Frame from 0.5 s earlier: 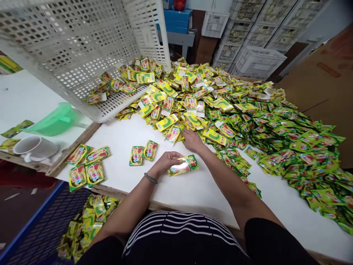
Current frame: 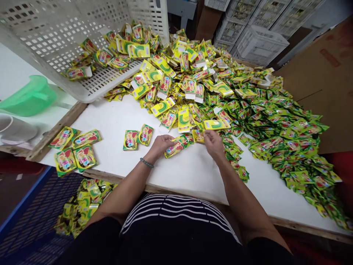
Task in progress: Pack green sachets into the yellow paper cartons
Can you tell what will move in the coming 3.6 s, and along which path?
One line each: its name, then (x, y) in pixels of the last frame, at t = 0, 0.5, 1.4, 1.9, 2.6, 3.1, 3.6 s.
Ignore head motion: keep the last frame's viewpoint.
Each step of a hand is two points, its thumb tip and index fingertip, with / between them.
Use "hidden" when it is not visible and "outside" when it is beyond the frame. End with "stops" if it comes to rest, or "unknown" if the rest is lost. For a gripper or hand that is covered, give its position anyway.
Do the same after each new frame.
yellow paper carton: (174, 149) (183, 154) (181, 155) (184, 156) (184, 147) (185, 141) (183, 148)
small yellow sachet: (199, 136) (193, 146) (195, 149) (191, 149) hidden hidden hidden
left hand: (180, 143)/(175, 142) (188, 149)/(185, 146) (187, 149)/(183, 147) (190, 155)/(188, 149) (188, 143)/(182, 134) (190, 146)/(184, 131) (190, 150)/(186, 138)
right hand: (203, 134)/(201, 133) (199, 143)/(198, 141) (193, 149)/(191, 145) (191, 150)/(190, 140) (198, 139)/(199, 134) (193, 144)/(195, 135) (191, 146)/(187, 145)

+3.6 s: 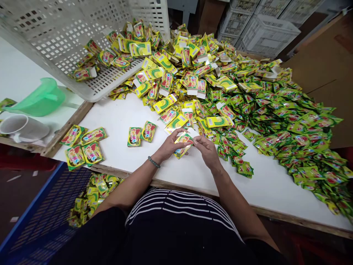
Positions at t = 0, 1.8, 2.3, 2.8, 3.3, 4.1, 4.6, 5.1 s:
yellow paper carton: (184, 143) (134, 141) stops
yellow paper carton: (188, 116) (188, 119) (175, 137) (180, 149) (178, 140) (180, 153) (179, 149) (179, 152)
green sachet: hidden hidden (190, 136) (194, 141) (195, 142) (190, 143) (185, 140) (184, 143)
small yellow sachet: hidden hidden hidden hidden hidden hidden (203, 130) (192, 135)
left hand: (191, 144)/(187, 133) (166, 129)/(164, 130) (182, 131)/(178, 132) (185, 151)/(179, 141) (182, 132)/(183, 136) (190, 153)/(184, 148) (188, 144)/(182, 141) (189, 146)/(185, 142)
right hand: (192, 141)/(189, 141) (185, 125)/(193, 118) (182, 142)/(180, 137) (193, 146)/(190, 139) (195, 140)/(196, 138) (192, 141)/(189, 140) (202, 138)/(200, 131) (194, 138)/(196, 131)

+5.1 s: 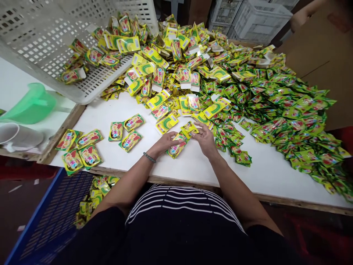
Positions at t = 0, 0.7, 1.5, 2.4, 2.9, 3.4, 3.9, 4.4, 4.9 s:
yellow paper carton: (176, 147) (178, 146) (178, 150) (177, 144) (178, 140) (177, 140) (138, 137) (121, 139) (121, 139)
small yellow sachet: (190, 130) (195, 129) (192, 141) hidden hidden hidden hidden hidden hidden
yellow paper carton: (167, 123) (167, 123) (167, 123) (167, 123) (167, 123) (167, 123) (167, 123) (174, 123) (185, 140)
left hand: (187, 141)/(182, 137) (187, 143)/(184, 138) (187, 149)/(186, 143) (185, 137)/(180, 131) (181, 132)/(175, 127) (181, 132)/(175, 127) (147, 132)/(144, 130) (175, 130)/(170, 115) (178, 139)/(185, 137)
right hand: (192, 133)/(193, 125) (194, 132)/(196, 130) (193, 141)/(190, 141) (184, 135)/(182, 138) (184, 134)/(181, 131) (185, 135)/(180, 132) (204, 132)/(203, 132) (197, 145)/(193, 139) (200, 145)/(193, 137)

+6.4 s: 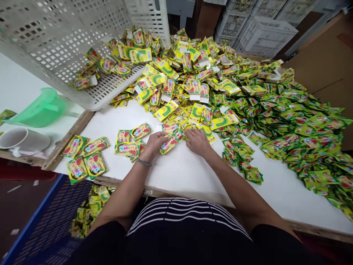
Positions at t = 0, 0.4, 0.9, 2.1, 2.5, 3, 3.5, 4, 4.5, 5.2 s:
yellow paper carton: (169, 144) (176, 152) (180, 155) (180, 153) (180, 152) (183, 157) (183, 160) (184, 161) (185, 153) (187, 153)
green sachet: (178, 134) (188, 144) (192, 148) hidden hidden hidden hidden hidden hidden hidden
small yellow sachet: hidden (197, 151) (208, 141) (194, 141) (192, 143) (194, 142) (192, 144) (191, 148) hidden hidden
left hand: (175, 140)/(169, 136) (183, 146)/(179, 141) (186, 150)/(184, 144) (188, 147)/(184, 143) (187, 145)/(185, 140) (194, 152)/(194, 144) (196, 155)/(195, 149) (196, 158)/(192, 154) (193, 148)/(185, 136) (193, 149)/(186, 139)
right hand: (188, 140)/(184, 132) (204, 155)/(196, 148) (208, 142)/(205, 139) (192, 144)/(197, 138) (195, 144)/(201, 135) (195, 143)/(198, 138) (194, 144)/(196, 144) (192, 149)/(194, 153) (193, 146)/(192, 141) (193, 149)/(190, 143)

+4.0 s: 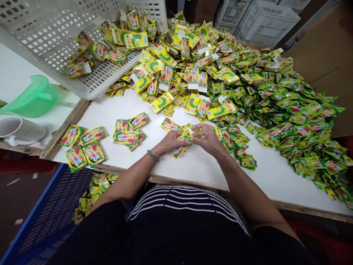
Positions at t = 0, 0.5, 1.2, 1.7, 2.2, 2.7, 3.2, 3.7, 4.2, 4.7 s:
yellow paper carton: (181, 146) (182, 140) (183, 139) (184, 141) (183, 144) (155, 142) (150, 140) stops
yellow paper carton: (215, 132) (215, 132) (215, 132) (215, 132) (215, 132) (208, 128) (184, 132) (184, 134) (183, 131) (188, 138)
left hand: (193, 144)/(189, 142) (190, 135)/(182, 124) (190, 136)/(183, 127) (189, 133)/(182, 128) (189, 135)/(184, 130) (177, 129)/(172, 124) (183, 135)/(180, 130) (183, 128)/(182, 129) (182, 137)/(180, 127) unknown
right hand: (189, 137)/(191, 140) (190, 134)/(189, 129) (190, 136)/(187, 131) (192, 133)/(188, 131) (187, 138)/(184, 130) (215, 135)/(210, 125) (194, 129)/(195, 122) (190, 131)/(191, 128) (192, 118)/(190, 120) (195, 117)/(195, 121)

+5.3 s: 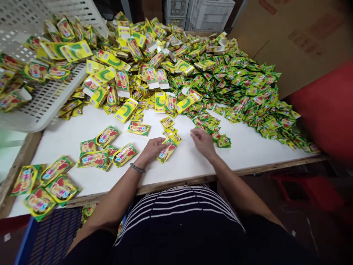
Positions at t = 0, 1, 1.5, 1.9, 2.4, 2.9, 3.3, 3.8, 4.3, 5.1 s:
yellow paper carton: (167, 151) (162, 153) (161, 150) (158, 143) (158, 148) (158, 150) (156, 150) (141, 152) (117, 171) (117, 171)
green sachet: hidden (171, 172) (171, 172) (171, 172) (171, 172) (171, 172) (171, 172) (171, 173) (171, 134) (185, 137)
yellow paper carton: (139, 128) (139, 128) (139, 128) (139, 128) (139, 128) (139, 128) (139, 128) (139, 128) (140, 131) (157, 135)
left hand: (173, 144)/(172, 144) (171, 146)/(171, 142) (168, 142)/(167, 136) (160, 135)/(160, 131) (162, 137)/(156, 131) (165, 139)/(160, 134) (161, 137)/(160, 134) (147, 144)/(148, 140) (136, 142)/(134, 126) (160, 142)/(153, 126)
right hand: (191, 134)/(188, 132) (172, 136)/(175, 138) (171, 136)/(168, 137) (169, 137)/(170, 131) (166, 137)/(164, 136) (167, 138)/(164, 138) (166, 140)/(164, 140) (165, 165)/(164, 154) (168, 132)/(176, 134) (184, 135)/(190, 137)

